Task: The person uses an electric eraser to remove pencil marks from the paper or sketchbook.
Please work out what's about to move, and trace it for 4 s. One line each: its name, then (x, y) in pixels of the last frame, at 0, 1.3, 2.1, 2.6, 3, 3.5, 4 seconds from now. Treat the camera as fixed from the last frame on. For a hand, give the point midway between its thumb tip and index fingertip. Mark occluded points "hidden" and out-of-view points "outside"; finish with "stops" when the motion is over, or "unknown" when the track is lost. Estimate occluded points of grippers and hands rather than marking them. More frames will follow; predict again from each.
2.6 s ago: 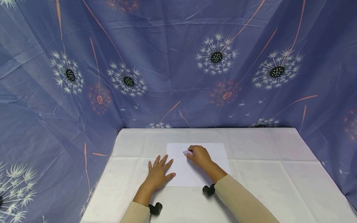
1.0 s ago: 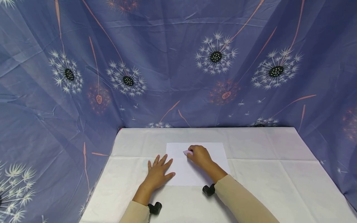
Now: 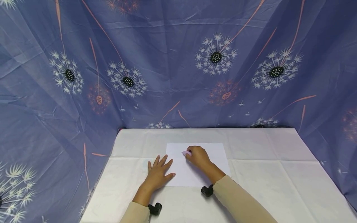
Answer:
light purple electric eraser: (187, 154) (188, 154) (194, 154) (196, 155) (200, 152) (203, 151) (208, 151)
right hand: (189, 154) (190, 154) (195, 154) (197, 155) (202, 153) (204, 151) (210, 151)

